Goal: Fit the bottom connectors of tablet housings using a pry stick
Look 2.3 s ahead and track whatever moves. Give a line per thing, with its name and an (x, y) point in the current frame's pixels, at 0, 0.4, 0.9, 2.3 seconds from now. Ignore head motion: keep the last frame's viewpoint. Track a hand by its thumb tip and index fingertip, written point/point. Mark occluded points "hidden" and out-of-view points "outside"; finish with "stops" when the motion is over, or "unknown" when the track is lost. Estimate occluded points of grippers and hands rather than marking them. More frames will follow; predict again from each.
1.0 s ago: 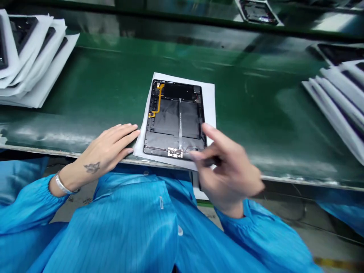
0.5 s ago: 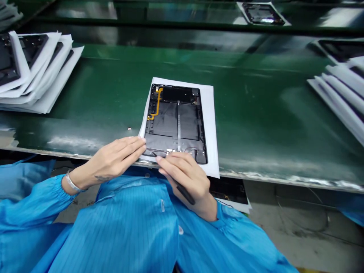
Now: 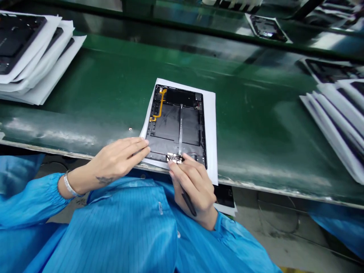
black pry stick: (188, 202) (181, 157) (177, 161) (199, 177)
left hand: (137, 156)/(149, 150) (149, 158)/(157, 150) (149, 158)/(152, 153) (153, 156)/(160, 152)
right hand: (171, 172)/(166, 164) (163, 151)/(156, 155) (158, 154)/(150, 156) (177, 166)/(169, 164)

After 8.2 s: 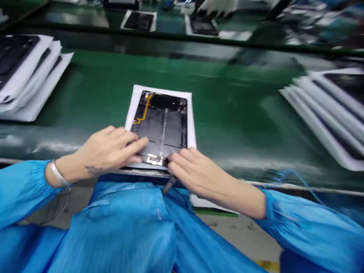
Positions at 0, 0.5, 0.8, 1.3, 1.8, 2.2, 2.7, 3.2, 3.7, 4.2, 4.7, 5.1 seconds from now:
black pry stick: (170, 184) (182, 179) (173, 176) (151, 165) (155, 173) (153, 165) (150, 165) (143, 180) (140, 180) (150, 155) (152, 155) (155, 155)
left hand: (140, 156)/(144, 140) (136, 154)/(142, 148) (141, 145)/(135, 149) (134, 148)/(136, 148) (135, 149)/(135, 153) (138, 151)/(141, 148) (136, 150)/(138, 152) (129, 156)/(131, 155) (123, 160)/(133, 153) (132, 160)/(140, 145) stops
right hand: (172, 166)/(174, 170) (183, 167)/(185, 172) (166, 159)/(155, 155) (147, 152)/(142, 159) (148, 155)/(142, 155) (147, 151)/(142, 157) (147, 152)/(140, 152) (147, 161)/(137, 155) (143, 164)/(135, 155) (155, 156)/(144, 144) (149, 159)/(137, 155) (143, 159)/(141, 160)

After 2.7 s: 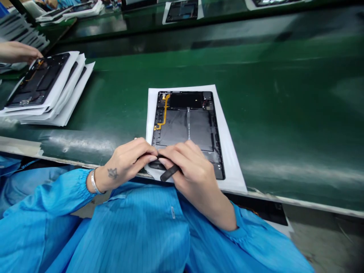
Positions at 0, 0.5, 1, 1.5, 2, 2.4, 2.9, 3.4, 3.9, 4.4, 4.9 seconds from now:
black pry stick: (169, 172) (161, 187) (158, 186) (168, 161) (171, 161) (174, 161) (178, 161) (183, 161) (193, 210) (204, 214) (184, 168)
left hand: (154, 155)/(155, 157) (147, 160)/(149, 159) (140, 164)/(150, 158) (150, 164)/(158, 149) (151, 163)/(160, 150) (151, 163)/(160, 150) (150, 164)/(159, 150) (142, 163)/(149, 141) (141, 166)/(154, 159) (144, 166)/(156, 160) (153, 166)/(161, 160)
right hand: (165, 157)/(158, 157) (165, 167)/(155, 160) (161, 169)/(153, 159) (174, 163)/(162, 150) (168, 164)/(155, 160) (161, 165)/(159, 165) (156, 168)/(159, 168) (171, 160)/(158, 150) (166, 184)/(160, 175) (186, 182)/(173, 175) (164, 162)/(158, 167)

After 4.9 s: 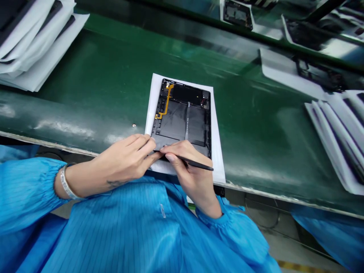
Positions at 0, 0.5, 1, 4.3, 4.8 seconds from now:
black pry stick: (188, 161) (196, 169) (206, 184) hidden hidden
black tablet housing on white sheet: (182, 121) (182, 121) (182, 121) hidden outside
black tablet housing on white sheet: (320, 74) (320, 74) (320, 74) (246, 50) (234, 32)
right hand: (166, 153)/(160, 157) (174, 157)/(169, 159) (182, 169)/(173, 166) (213, 50)/(218, 44) (205, 34)/(210, 26)

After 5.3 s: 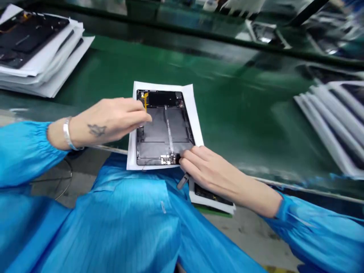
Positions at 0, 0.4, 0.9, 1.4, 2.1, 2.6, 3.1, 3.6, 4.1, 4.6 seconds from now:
black pry stick: (183, 181) (179, 159) (181, 169) (187, 173) (158, 161) (163, 162) (154, 165) (152, 165) (159, 141) (161, 143)
black tablet housing on white sheet: (165, 127) (172, 116) (174, 120) (177, 121) (178, 121) (179, 121) (179, 121) (179, 121) (174, 119) (173, 120)
left hand: (143, 124)/(148, 123) (143, 135)/(145, 136) (150, 160)/(141, 153) (147, 152)/(143, 155) (144, 141)/(145, 137) (146, 135)/(146, 137) (141, 139)/(143, 142) (133, 144)/(144, 139) (143, 146)/(150, 133) (143, 147)/(150, 127)
right hand: (185, 164)/(188, 173) (187, 151)/(186, 161) (183, 157)/(185, 165) (178, 161)/(176, 161) (157, 142)/(150, 147) (158, 142)/(152, 139) (158, 145)/(148, 144) (156, 146)/(145, 143) (164, 143)/(155, 131) (155, 146)/(144, 141)

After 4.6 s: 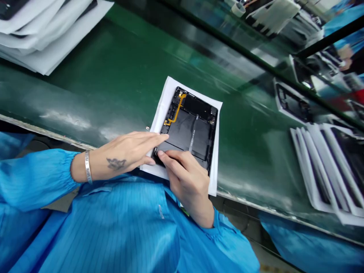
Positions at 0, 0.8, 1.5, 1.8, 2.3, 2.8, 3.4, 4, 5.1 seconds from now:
black pry stick: (175, 160) (196, 175) (231, 200) (211, 224) (194, 216) (197, 170) (209, 185) (203, 210) (159, 182)
black tablet housing on white sheet: (187, 132) (187, 132) (187, 132) (187, 132) (187, 132) (187, 132) (187, 132) (187, 132) (175, 122)
left hand: (156, 161)/(167, 140) (157, 161)/(168, 139) (143, 155)/(158, 134) (143, 156)/(157, 151) (144, 158)/(159, 154) (152, 163)/(165, 156) (146, 157)/(159, 154) (165, 166)/(171, 160) (161, 99)/(161, 120)
right hand: (167, 161)/(156, 153) (160, 165)/(161, 166) (211, 173)/(221, 156) (181, 201)/(175, 179) (178, 181)/(177, 175) (174, 158)/(167, 161) (183, 169)/(176, 170) (180, 182)/(173, 178) (170, 159)/(160, 165)

